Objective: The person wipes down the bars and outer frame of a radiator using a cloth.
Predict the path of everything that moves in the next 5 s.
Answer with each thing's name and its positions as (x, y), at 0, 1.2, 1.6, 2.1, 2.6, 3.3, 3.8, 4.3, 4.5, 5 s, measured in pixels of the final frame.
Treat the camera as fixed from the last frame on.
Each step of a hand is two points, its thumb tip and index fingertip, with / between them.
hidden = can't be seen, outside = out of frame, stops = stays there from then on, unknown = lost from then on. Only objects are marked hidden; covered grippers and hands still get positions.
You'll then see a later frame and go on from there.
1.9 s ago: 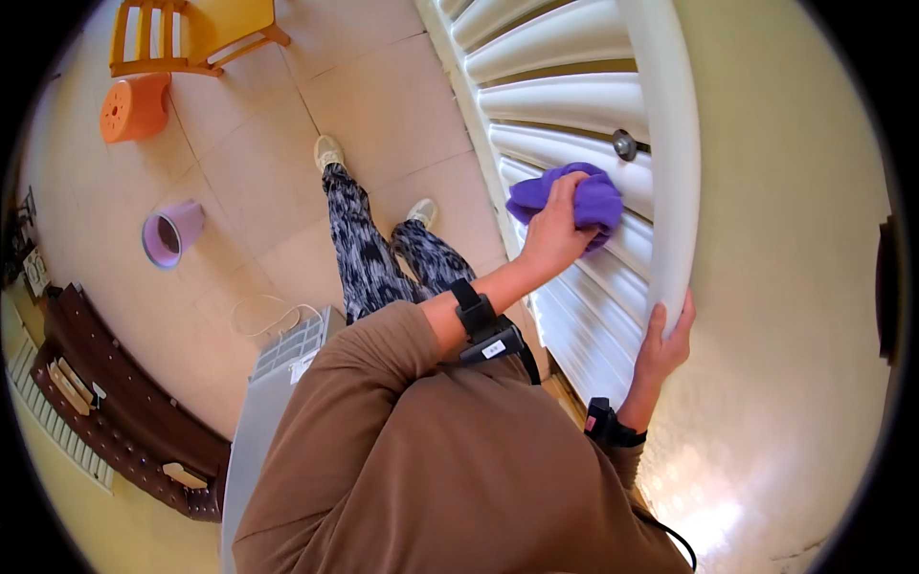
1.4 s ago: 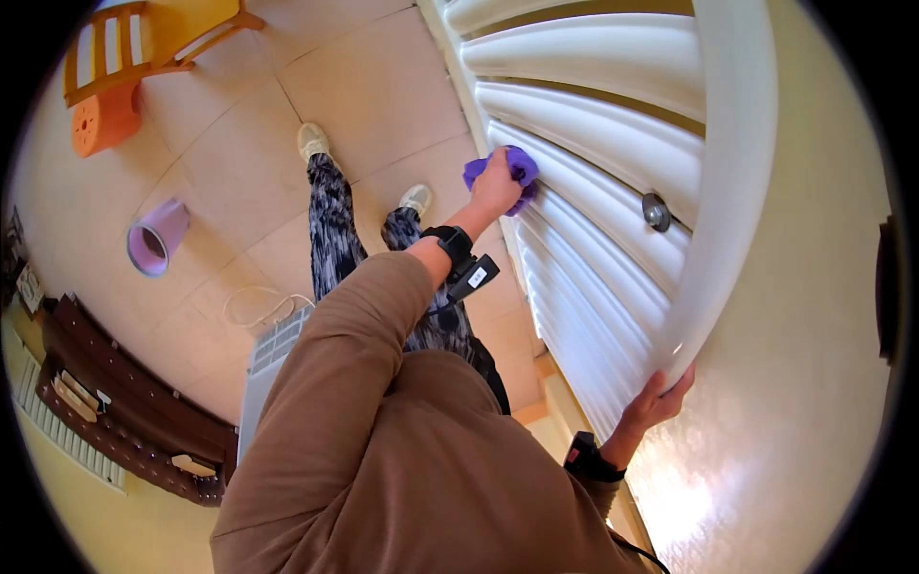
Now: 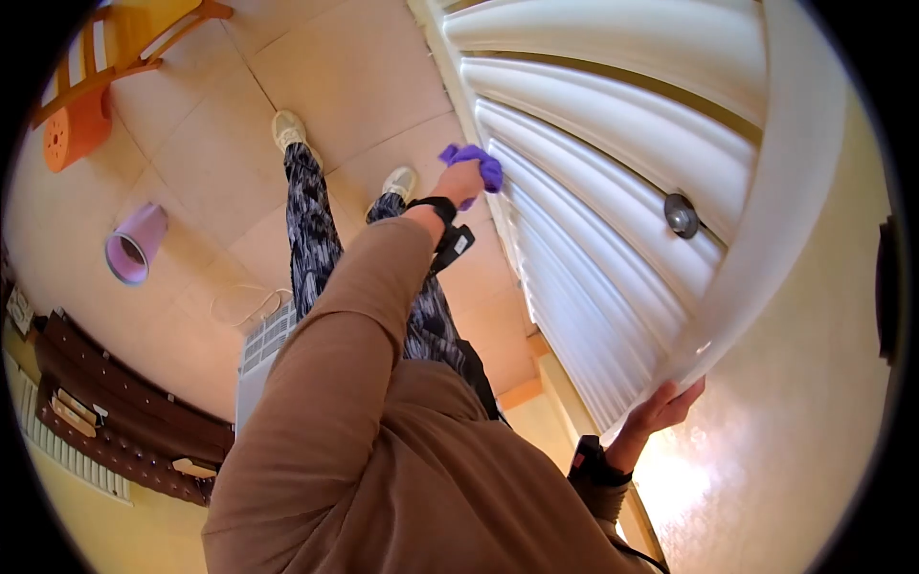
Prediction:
purple cloth: (475, 168) (517, 292) (510, 379) (525, 401) (498, 322) (518, 199) (420, 193) (444, 163) (519, 236) (594, 378)
left hand: (475, 181)/(481, 165) (494, 324)/(510, 282) (484, 439)/(527, 409) (652, 436)/(664, 432) (642, 396)/(668, 376) (646, 367)/(674, 351) (644, 366)/(681, 342) (643, 361)/(684, 339) (634, 372)/(671, 353) (640, 360)/(666, 349)
right hand: (675, 383)/(702, 360) (665, 437)/(693, 427) (528, 378)/(515, 341) (539, 406)/(552, 386) (500, 340)/(519, 316) (529, 221)/(516, 192) (446, 194)/(446, 185) (466, 175)/(464, 160) (524, 249)/(513, 237) (611, 392)/(607, 391)

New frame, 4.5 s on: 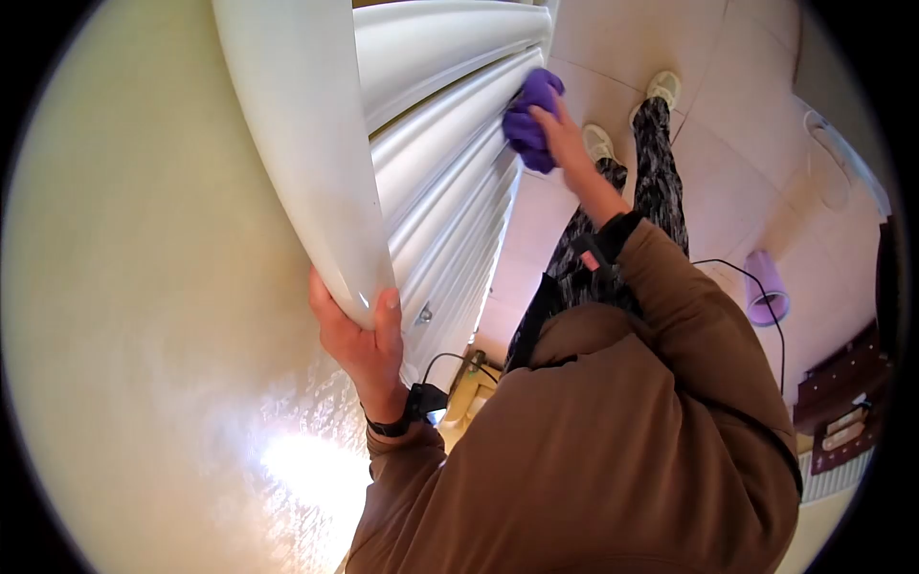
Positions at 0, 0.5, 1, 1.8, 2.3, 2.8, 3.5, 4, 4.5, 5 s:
purple cloth: (531, 119) (444, 138) (537, 63) outside outside outside outside outside outside outside
left hand: (387, 285)/(315, 259) (375, 270)/(318, 243) (372, 276)/(320, 261) (381, 275)/(331, 261) (387, 284)/(335, 273) (389, 276)/(328, 252) (361, 146)/(233, 85) outside/(257, 9) (351, 19)/(274, 37) (348, 15)/(265, 31)
right hand: (533, 109)/(542, 90) (416, 274)/(403, 191) (547, 42)/(551, 23) (432, 98)/(430, 22) outside (437, 83)/(425, 37) outside outside outside outside

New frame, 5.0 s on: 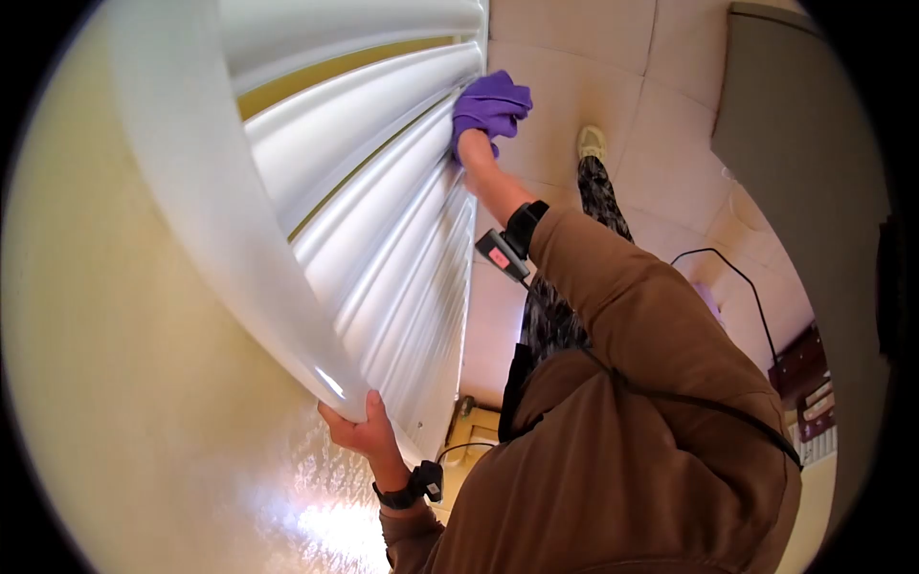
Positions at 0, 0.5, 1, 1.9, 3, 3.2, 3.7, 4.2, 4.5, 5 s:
purple cloth: (488, 110) (375, 236) (449, 166) (382, 70) (368, 313) (480, 308) (491, 153) (495, 51) (501, 65) (404, 473)
left hand: (366, 389)/(324, 382) (364, 389)/(329, 386) (367, 407)/(340, 405) (377, 427)/(342, 426) (361, 445)/(324, 443) (356, 442)/(319, 438) (351, 446)/(315, 441) (355, 436)/(320, 429) (358, 434)/(320, 428) (376, 444)/(323, 434)
right hand: (477, 119)/(472, 127) (344, 396)/(320, 370) (402, 231)/(401, 228) (324, 226)/(311, 206) (387, 460)/(368, 430) (456, 350)/(464, 326) (507, 184)/(498, 173) (488, 26)/(514, 9) (488, 46)/(510, 24) (408, 486)/(410, 471)

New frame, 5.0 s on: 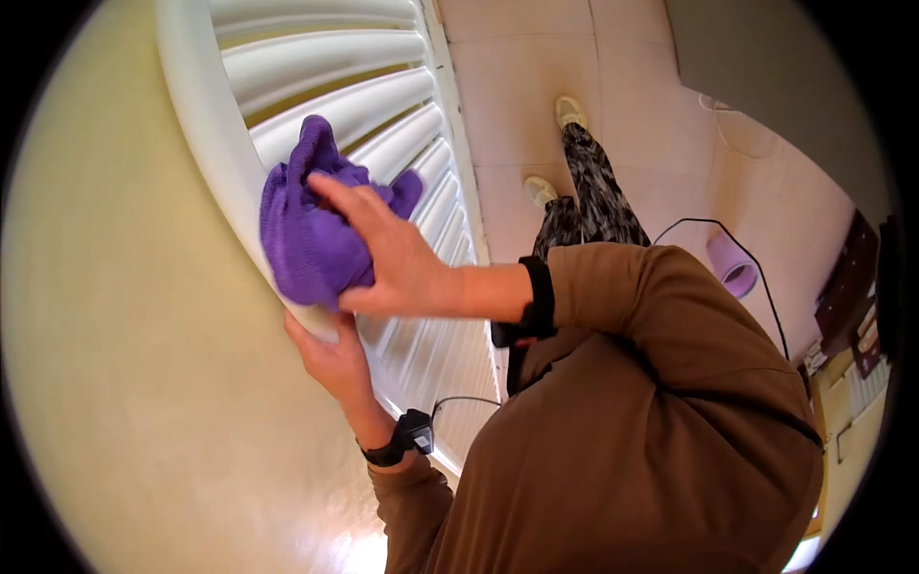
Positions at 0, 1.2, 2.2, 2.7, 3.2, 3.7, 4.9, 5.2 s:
purple cloth: (322, 222) (475, 130) (399, 167) (346, 207) (411, 125) (487, 207) (416, 232) (490, 161)
left hand: (334, 305)/(289, 301) (368, 364)/(322, 372) (367, 355)/(315, 357) (362, 349)/(316, 352) (368, 354)/(319, 355) (368, 357)/(318, 361) (360, 341)/(315, 343) (364, 346)/(314, 350)
right hand: (340, 287)/(318, 188) (464, 126)/(460, 112) (401, 195)/(398, 153) (363, 267)/(336, 261) (420, 135)/(407, 112) (492, 192)/(483, 178) (446, 226)/(425, 209) (486, 165)/(485, 146)

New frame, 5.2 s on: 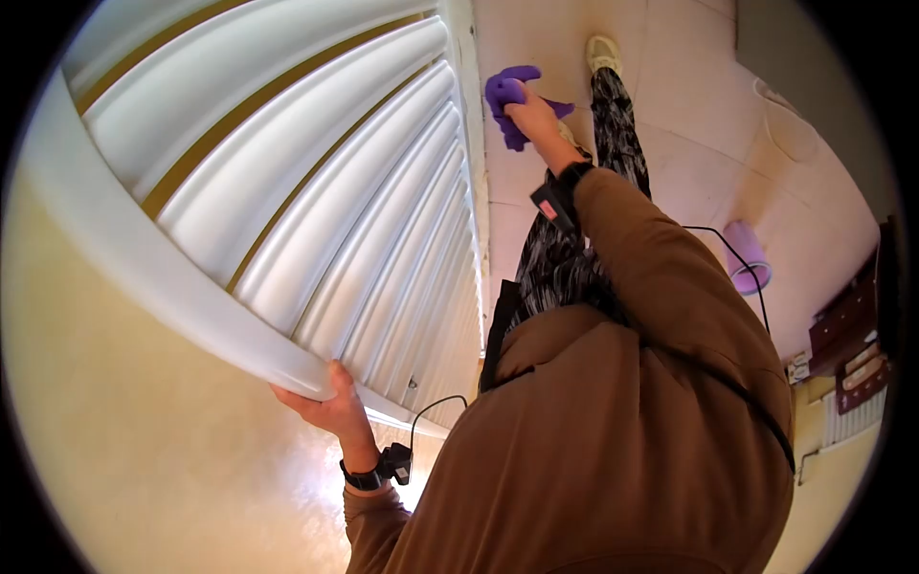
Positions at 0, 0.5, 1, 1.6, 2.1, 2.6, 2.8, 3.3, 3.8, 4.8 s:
purple cloth: (514, 103) (445, 169) (391, 336) (585, 197) (484, 149) (486, 182) (455, 214) (429, 448) (467, 258) (478, 187)
left hand: (332, 361)/(271, 366) (328, 362)/(266, 363) (330, 370)/(252, 361) (375, 394)/(326, 385) (368, 388)/(328, 387) (371, 390)/(331, 387) (376, 398)/(334, 391) (381, 452)/(333, 427) (369, 425)/(331, 403) (363, 406)/(328, 390)
right hand: (508, 109)/(510, 83) (442, 198)/(443, 152) (410, 381)/(371, 347) (581, 204)/(579, 187) (490, 172)/(491, 130) (478, 180)/(468, 168) (447, 231)/(447, 192) (427, 446)/(414, 465) (457, 286)/(456, 257) (472, 198)/(461, 177)

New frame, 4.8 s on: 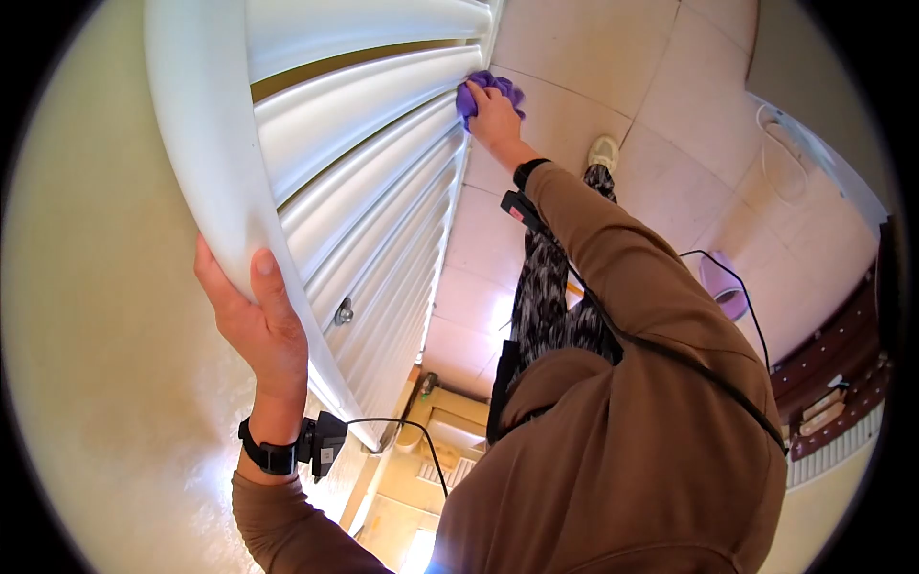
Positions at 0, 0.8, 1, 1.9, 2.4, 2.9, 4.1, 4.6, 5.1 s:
purple cloth: (485, 99) (489, 118) (498, 127) (374, 283) (507, 149) (438, 194) (483, 233) (460, 181) (398, 289)
right hand: (476, 109)/(469, 84) (490, 119)/(480, 104) (501, 104)/(502, 84) (404, 363)/(357, 323) (506, 142)/(500, 133) (424, 204)/(434, 182) (495, 254)/(494, 234) (445, 170)/(449, 167) (381, 315)/(396, 278)

